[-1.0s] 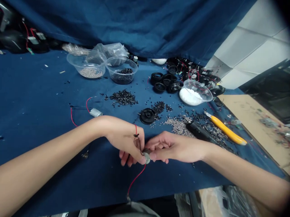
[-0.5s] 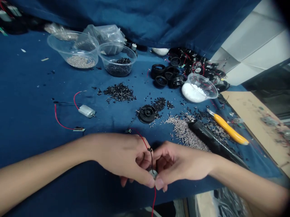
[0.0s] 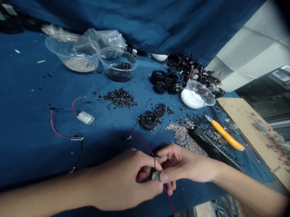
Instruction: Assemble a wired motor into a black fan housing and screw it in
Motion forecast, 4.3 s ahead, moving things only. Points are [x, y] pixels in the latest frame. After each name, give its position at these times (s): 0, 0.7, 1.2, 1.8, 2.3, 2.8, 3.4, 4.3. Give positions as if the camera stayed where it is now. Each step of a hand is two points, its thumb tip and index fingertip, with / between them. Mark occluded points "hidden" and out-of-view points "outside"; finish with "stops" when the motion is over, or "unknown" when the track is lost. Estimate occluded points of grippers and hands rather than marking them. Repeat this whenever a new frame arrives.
small silver motor with red and black wires and white shaft tip: [156, 177] [157, 182] [155, 187] [159, 187] [160, 192] [158, 192] [154, 172] [153, 169]
yellow utility knife: [226, 135] [226, 135] [226, 135] [226, 135] [226, 135] [226, 135] [226, 135] [256, 157]
left hand: [166, 190]/[170, 193] [164, 196]/[171, 192] unknown
right hand: [161, 187]/[154, 180] [178, 201]/[162, 187] [177, 211]/[157, 201] [167, 199]/[156, 191] unknown

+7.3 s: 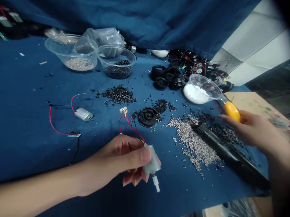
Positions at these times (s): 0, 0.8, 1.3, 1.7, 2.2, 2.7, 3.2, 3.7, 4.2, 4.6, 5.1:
small silver motor with red and black wires and white shaft tip: [151, 160] [148, 175] [146, 171] [145, 175] [146, 172] [141, 169] [146, 163] [152, 162] [153, 167] [152, 167] [149, 164]
yellow utility knife: [232, 110] [231, 128] stops
left hand: [159, 153]/[158, 172] [154, 178]/[157, 160] [151, 181]/[152, 167] unknown
right hand: [224, 122]/[236, 126] [142, 131]/[133, 148] [137, 134]/[128, 148] [137, 133]/[131, 150] [133, 131]/[131, 148] [124, 133]/[128, 156] [138, 128]/[137, 148] [145, 134]/[156, 150] [153, 153]/[147, 150] [147, 152]/[142, 156] [143, 140]/[152, 159]

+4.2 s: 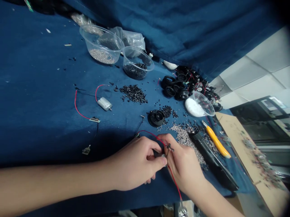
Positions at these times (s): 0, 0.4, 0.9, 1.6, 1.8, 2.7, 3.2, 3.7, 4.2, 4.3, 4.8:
small silver motor with red and black wires and white shaft tip: [163, 157] [163, 156] [162, 154] [162, 152] [161, 152] [159, 154] [183, 149] [263, 201] outside outside [221, 116]
left hand: [167, 160]/[161, 166] [168, 160]/[162, 164] [166, 157]/[157, 167] [167, 157]/[158, 169] [167, 158]/[163, 162] [166, 159]/[165, 163] [192, 133]/[181, 155] outside/[241, 176] [240, 202]/[190, 165] [184, 141]/[162, 138] [170, 129]/[164, 113]
right hand: [164, 146]/[157, 144] [160, 145]/[153, 148] [158, 134]/[162, 152] [161, 132]/[154, 149] [159, 133]/[153, 149] [157, 133]/[163, 154] [192, 138]/[172, 166] outside/[241, 211] outside/[260, 169] outside/[282, 152] [226, 120]/[214, 115]

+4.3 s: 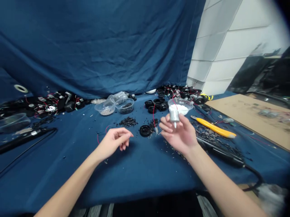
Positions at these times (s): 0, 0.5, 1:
small silver motor with red and black wires and white shaft tip: [174, 113] [153, 116] [163, 114]
round black fan housing: [145, 131] [145, 131] [136, 132]
left hand: [133, 134]/[133, 138] [150, 134]/[146, 126] [134, 129]/[141, 130]
right hand: [177, 114]/[168, 121] [151, 118]/[154, 117] [165, 113]/[157, 115]

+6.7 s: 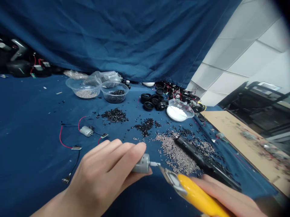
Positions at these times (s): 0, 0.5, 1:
small silver motor with red and black wires and white shaft tip: [141, 163] [144, 169] [145, 169]
left hand: [145, 165]/[145, 149] [157, 176]/[142, 186] [160, 180]/[146, 200]

